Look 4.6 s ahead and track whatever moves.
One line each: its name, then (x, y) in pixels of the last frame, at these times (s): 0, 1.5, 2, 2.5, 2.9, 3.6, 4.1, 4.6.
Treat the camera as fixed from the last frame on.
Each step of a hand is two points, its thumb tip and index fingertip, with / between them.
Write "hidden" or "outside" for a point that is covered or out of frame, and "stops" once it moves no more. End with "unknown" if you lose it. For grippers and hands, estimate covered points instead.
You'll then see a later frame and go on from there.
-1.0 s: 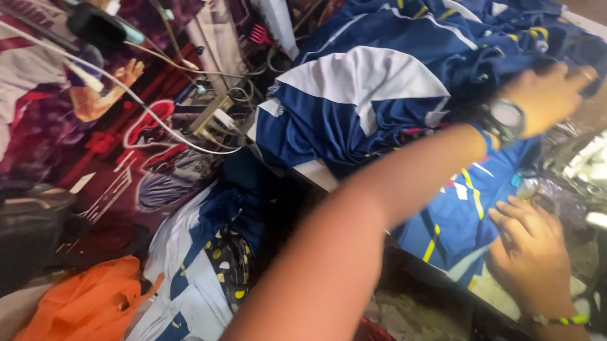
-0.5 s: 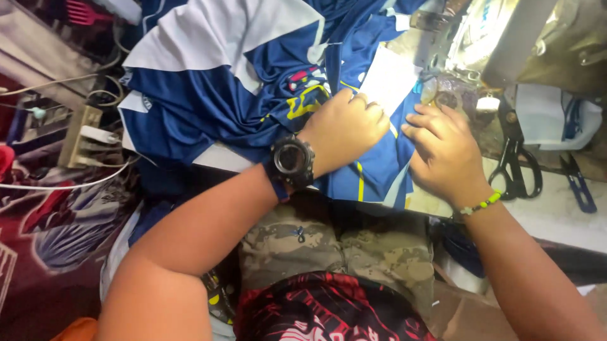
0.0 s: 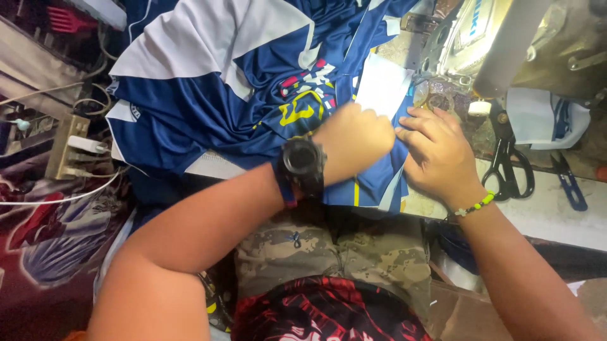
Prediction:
blue and white sports jersey: (254, 81) (254, 81) (254, 81) (254, 81) (254, 81) (264, 98) (266, 94) (260, 94)
blue fabric strip with white underside: (384, 90) (401, 204) (395, 194) (386, 222) (396, 209) (483, 144) (411, 158) (411, 160)
left hand: (386, 127)/(379, 136) (383, 239)/(376, 239) (389, 287)/(374, 276) (372, 235)/(375, 238) (401, 214)/(395, 226) (398, 213)/(414, 179) (407, 168)/(393, 169) (404, 154)/(399, 127)
right hand: (398, 146)/(397, 135) (399, 246)/(389, 232) (392, 238)/(380, 230) (367, 283)/(355, 279) (386, 291)/(372, 291) (494, 128)/(485, 126) (407, 188)/(399, 176) (418, 195)/(406, 184)

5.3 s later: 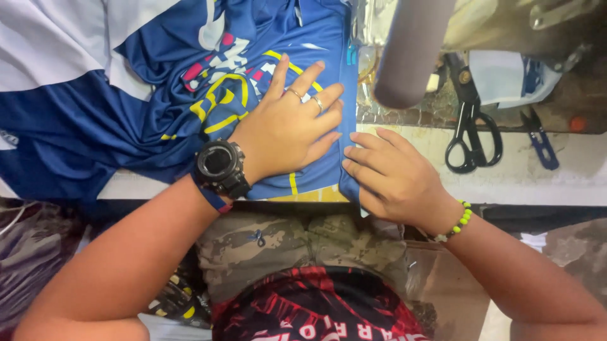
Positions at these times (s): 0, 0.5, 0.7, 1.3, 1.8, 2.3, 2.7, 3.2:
blue and white sports jersey: (171, 90) (165, 56) (166, 62) stops
blue fabric strip with white underside: (349, 137) (347, 126) (346, 133) (376, 141) (353, 135) (351, 122) (348, 116) (347, 112)
left hand: (337, 133)/(333, 112) (334, 68)/(330, 45) (342, 101)/(349, 90) (327, 99)/(342, 90) (323, 112)/(344, 97) (314, 117)/(336, 113) (318, 102)/(332, 94) (319, 97)/(332, 90)
right hand: (352, 179)/(346, 167) (354, 121)/(345, 107) (354, 141)/(337, 125) (382, 146)/(373, 128) (370, 171)/(352, 165) (368, 165)/(350, 158) (359, 138)/(345, 132) (359, 135)/(345, 127)

